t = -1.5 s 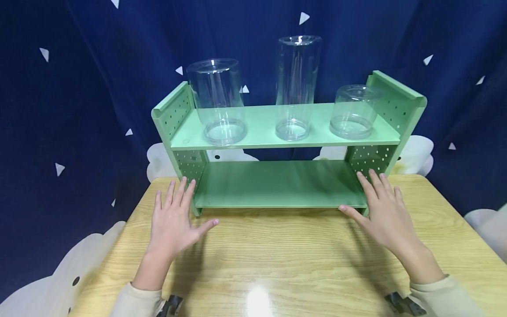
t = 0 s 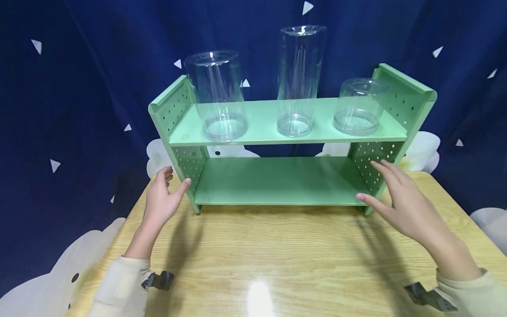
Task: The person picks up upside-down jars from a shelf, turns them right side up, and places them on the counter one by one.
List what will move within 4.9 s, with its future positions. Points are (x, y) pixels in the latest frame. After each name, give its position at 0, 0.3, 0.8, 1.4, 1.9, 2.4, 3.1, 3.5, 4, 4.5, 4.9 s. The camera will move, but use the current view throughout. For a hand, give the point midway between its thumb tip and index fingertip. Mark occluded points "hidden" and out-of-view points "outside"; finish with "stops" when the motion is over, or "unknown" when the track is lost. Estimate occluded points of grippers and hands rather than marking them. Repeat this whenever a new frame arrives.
short clear plastic jar: (360, 107) (360, 107) (360, 107) (360, 107) (360, 107) (361, 107) (363, 108) (365, 119) (342, 148) (304, 183) (292, 196)
left hand: (181, 173) (182, 167) (181, 162) (182, 165) (182, 165) (183, 165) (183, 166) (183, 168) (182, 169) (249, 191) (274, 206)
right hand: (368, 176) (368, 174) (372, 159) (383, 112) (380, 88) (372, 87) (376, 87) (383, 103) (361, 138) (319, 174) (308, 186)

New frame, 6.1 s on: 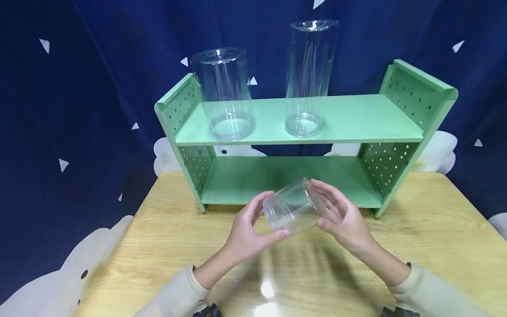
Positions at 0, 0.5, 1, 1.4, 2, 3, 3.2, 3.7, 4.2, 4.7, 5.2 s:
short clear plastic jar: (293, 207) (295, 210) (290, 222) (288, 226) (311, 229) (339, 234) (347, 234) (360, 237) stops
left hand: (282, 210) (282, 209) (288, 220) (291, 224) (247, 202) (183, 159) (185, 159) (186, 162) stops
right hand: (315, 197) (303, 208) (295, 221) (294, 224) (315, 230) (345, 236) (352, 237) (365, 239) (368, 208) (350, 140) unknown

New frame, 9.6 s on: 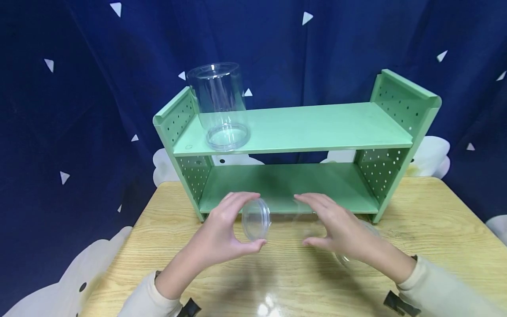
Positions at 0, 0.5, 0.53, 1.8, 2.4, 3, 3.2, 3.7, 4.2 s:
tall narrow clear plastic jar: (284, 218) (284, 224) (284, 224) (293, 235) (299, 233) stops
left hand: (265, 218) (264, 217) (262, 215) (184, 170) stops
right hand: (301, 218) (300, 226) (300, 226) (301, 245) (302, 243) (305, 230) (307, 216) (283, 160) unknown

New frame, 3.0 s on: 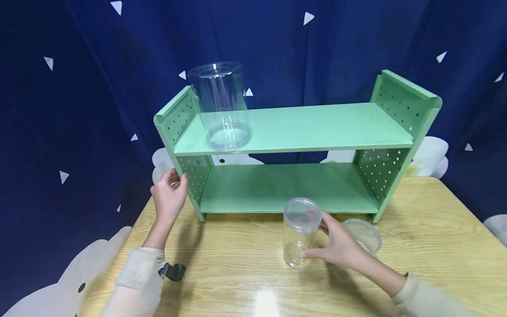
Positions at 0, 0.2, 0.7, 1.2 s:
right hand: (306, 230) (308, 216) (285, 160) unknown

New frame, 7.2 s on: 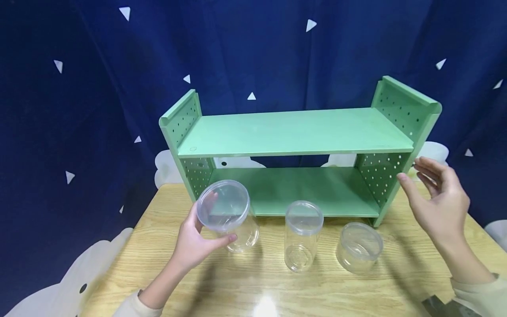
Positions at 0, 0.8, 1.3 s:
large wide clear plastic jar: (230, 216) (239, 236) hidden
left hand: (225, 213) (238, 232) unknown

